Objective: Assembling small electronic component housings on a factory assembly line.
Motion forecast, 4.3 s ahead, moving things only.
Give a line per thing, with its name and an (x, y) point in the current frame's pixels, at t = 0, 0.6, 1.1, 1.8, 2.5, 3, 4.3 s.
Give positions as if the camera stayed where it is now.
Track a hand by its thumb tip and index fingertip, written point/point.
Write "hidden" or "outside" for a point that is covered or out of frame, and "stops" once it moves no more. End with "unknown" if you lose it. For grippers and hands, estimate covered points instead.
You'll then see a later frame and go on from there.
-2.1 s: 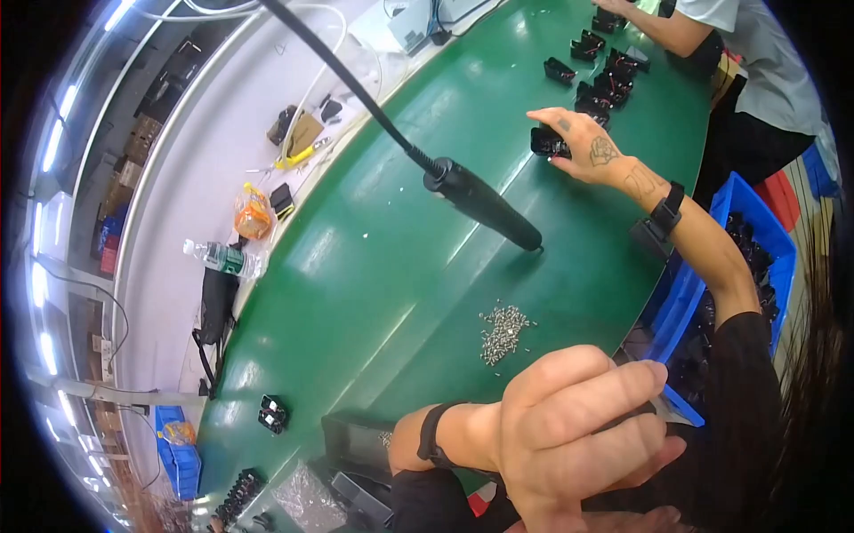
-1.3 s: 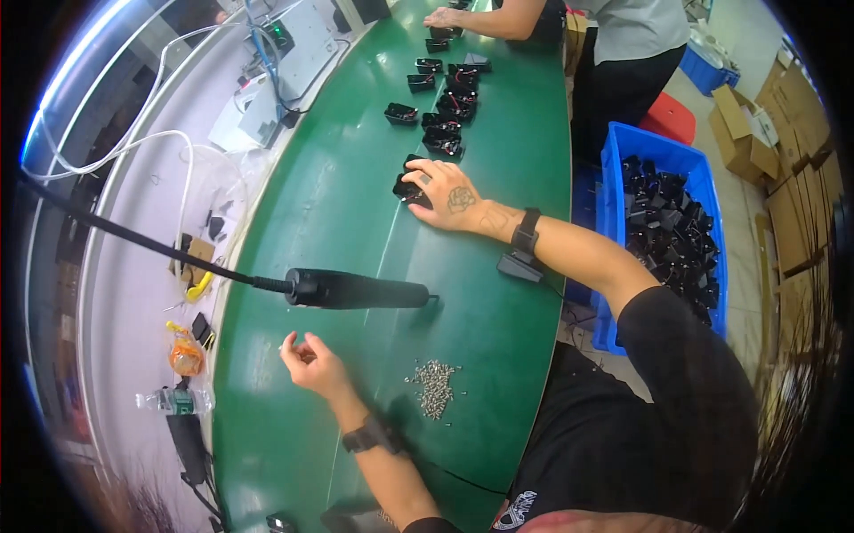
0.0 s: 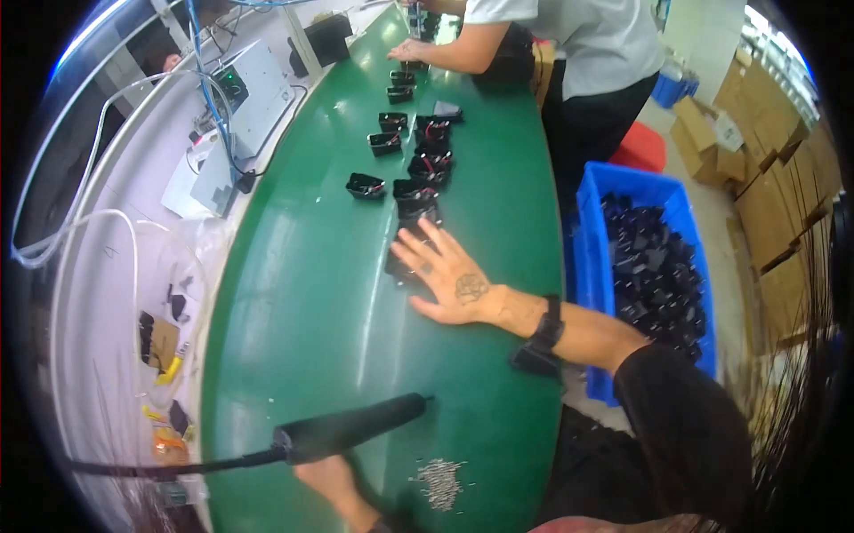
left hand: (320, 435)/(309, 429) (344, 441)/(326, 432) (330, 418)/(301, 408) (334, 360)/(300, 333) (309, 261)/(296, 218) (266, 261)/(248, 226) (343, 218)/(355, 187)
right hand: (412, 301)/(394, 247) (413, 305)/(396, 249) (403, 376)/(376, 374) (338, 369)/(330, 365) (333, 379)/(327, 367) (342, 438)/(347, 445) (353, 425)/(360, 416)

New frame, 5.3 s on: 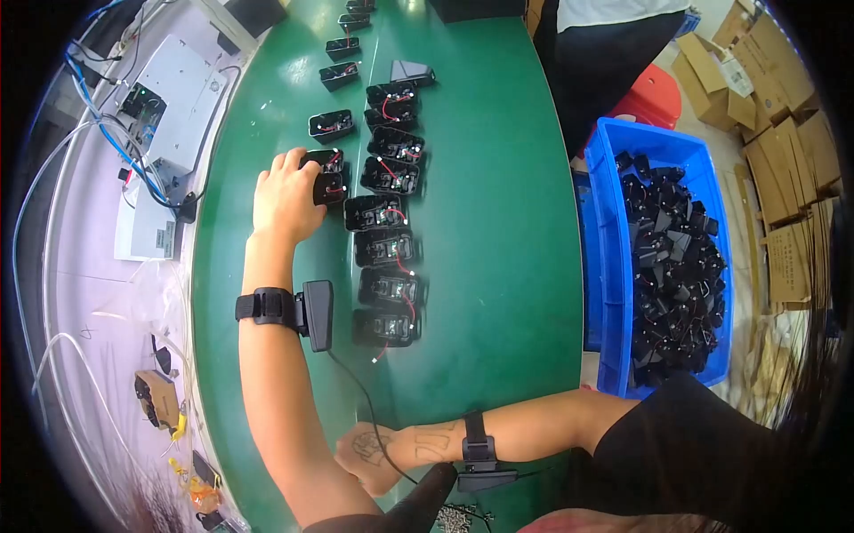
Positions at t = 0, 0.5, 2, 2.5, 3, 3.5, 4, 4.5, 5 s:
open black housing with wires: (327, 189) (339, 172) (322, 194) (316, 202) (314, 204) (314, 200) (312, 204) (289, 223) (359, 422)
open black housing with wires: (324, 161) (338, 144) (322, 164) (312, 172) (307, 174) (304, 174) (304, 177) (275, 197) (351, 397)
open black housing with wires: (331, 125) (337, 119) (313, 135) (307, 144) (303, 148) (297, 148) (294, 153) (261, 175) (332, 376)
left hand: (314, 207)/(315, 169) (323, 188)/(325, 159) (309, 218)/(311, 178) (297, 221)/(301, 190) (298, 226)/(301, 193) (301, 224)/(298, 197) (302, 227)/(297, 197) (287, 246)/(273, 215) (363, 445)/(349, 411)
right hand: (354, 478)/(361, 472) (345, 478)/(344, 465) (356, 485)/(358, 480) (355, 485)/(357, 479) (360, 483)/(361, 478) (357, 482)/(359, 478) (355, 484)/(356, 477) (352, 486)/(352, 480) (381, 491)/(377, 472)

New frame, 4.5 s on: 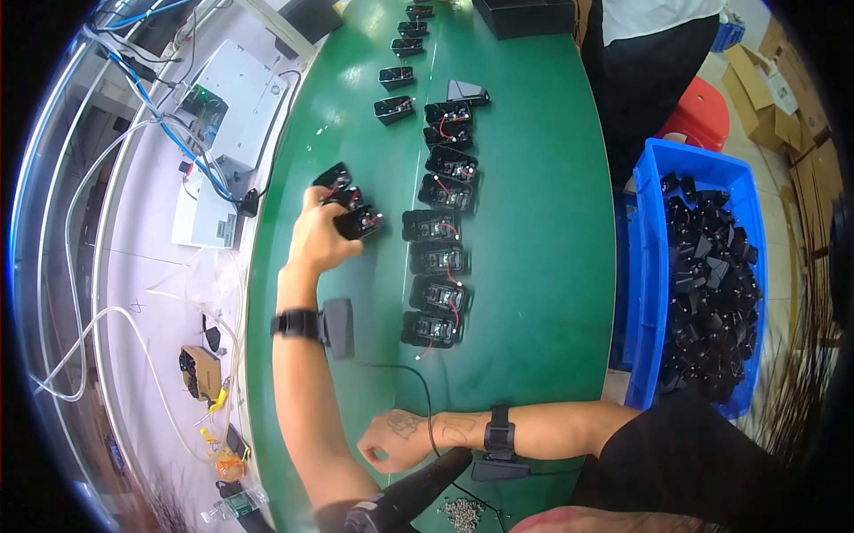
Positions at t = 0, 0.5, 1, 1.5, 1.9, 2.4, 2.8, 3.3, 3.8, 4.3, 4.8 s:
open black housing with wires: (356, 223) (399, 409) (439, 410) (447, 414) (447, 408) (440, 394) stops
open black housing with wires: (346, 199) (395, 380) (436, 379) (444, 385) stops
open black housing with wires: (334, 179) (383, 358) (427, 353) (442, 357) stops
left hand: (353, 243)/(342, 214) (398, 428)/(392, 395) (416, 422)/(426, 387) (412, 424)/(432, 396) (411, 422)/(426, 393) (448, 432)/(427, 382) (471, 374)/(401, 338) (466, 366)/(412, 330) (459, 373)/(397, 342) (350, 457)/(313, 448) (457, 527)/(443, 522)
right hand: (379, 465)/(380, 459) (405, 474)/(405, 457) (416, 482)/(415, 474) (413, 466)/(410, 457) (401, 472)/(396, 463) (401, 460)/(397, 451) (405, 443)/(402, 433) (407, 432)/(405, 422) (394, 421)/(392, 410) (392, 449)/(394, 442) (368, 446)/(366, 439)

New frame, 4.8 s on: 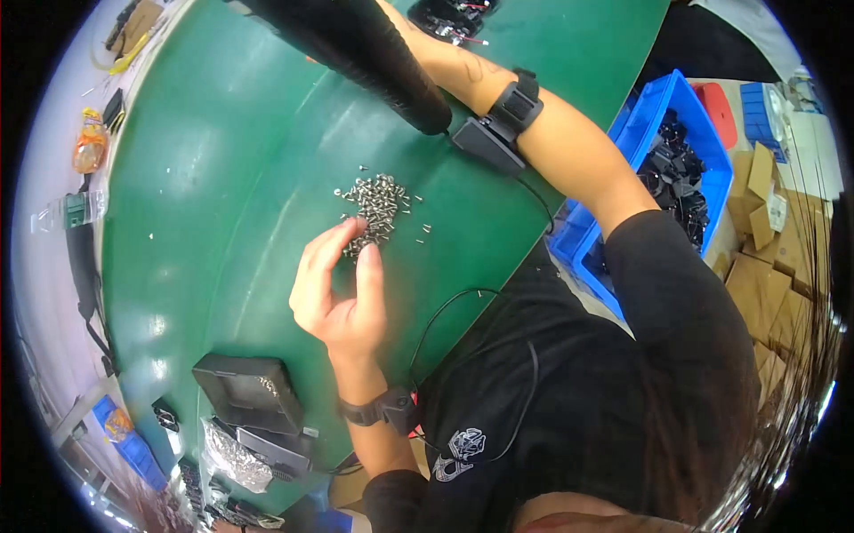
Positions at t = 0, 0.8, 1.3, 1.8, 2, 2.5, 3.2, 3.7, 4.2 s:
left hand: (358, 242)/(343, 216) (463, 313)/(467, 294) (450, 279)/(452, 272) (397, 233)/(383, 233) (397, 225)/(370, 222) (393, 210)/(351, 188) (410, 219)/(351, 172) (400, 222)/(346, 170) (386, 216)/(324, 175)
right hand: (314, 43)/(309, 48) (319, 53)/(319, 53) (331, 59)/(316, 62) (313, 75)/(321, 77) (318, 74)/(321, 77) (320, 79)/(323, 81) (421, 73)/outside (438, 31)/outside (418, 47)/outside

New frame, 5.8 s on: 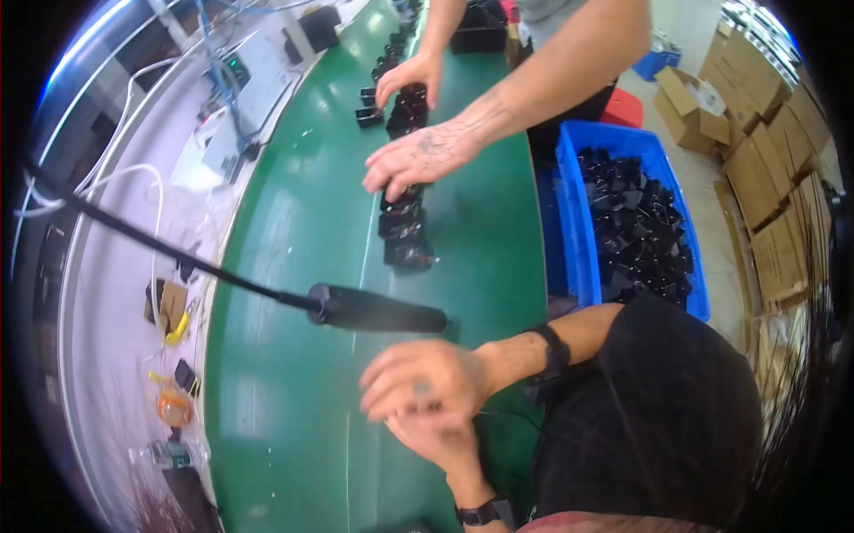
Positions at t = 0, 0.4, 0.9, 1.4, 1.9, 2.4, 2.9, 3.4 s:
dark grey charger casing: hidden hidden hidden (611, 277) (612, 253) (571, 294) (552, 279) (480, 217)
left hand: (437, 404)/(407, 396) (405, 440)/(428, 436) (399, 451)/(436, 461) (393, 443)/(428, 463) (387, 448)/(422, 460) (392, 450)/(427, 459) (391, 455)/(425, 461) (407, 445)/(441, 453)
right hand: (408, 413)/(382, 410) (464, 415)/(405, 378) (440, 433)/(395, 406) (613, 285)/(604, 266) (612, 269)/(610, 241) (585, 316)/(572, 258) (560, 299)/(550, 249) (491, 236)/(491, 196)

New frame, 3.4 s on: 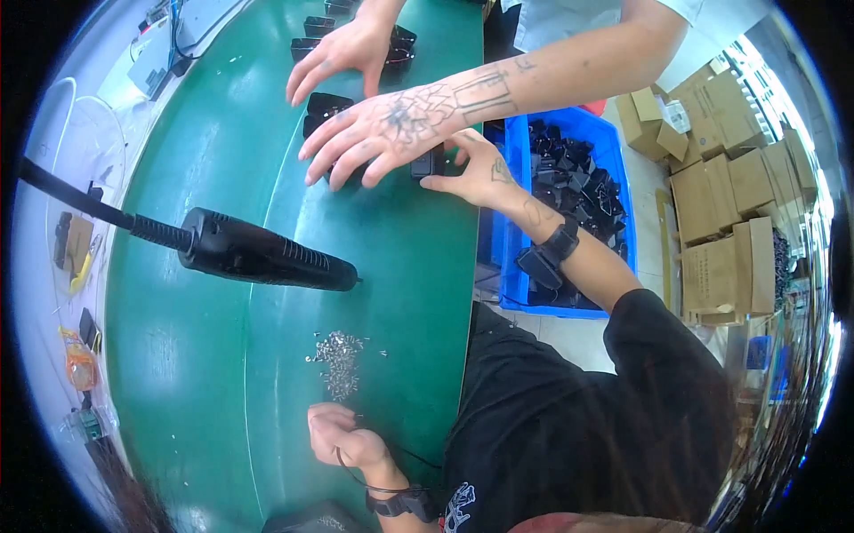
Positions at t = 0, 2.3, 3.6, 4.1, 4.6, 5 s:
dark grey charger casing: hidden (468, 290) (470, 287) (465, 282) (477, 242) (480, 135)
right hand: (431, 185)/(441, 141) (493, 271)/(476, 261) (494, 293)/(500, 274) (484, 294)/(500, 277) (496, 252)/(492, 219) (491, 147)/(501, 123)

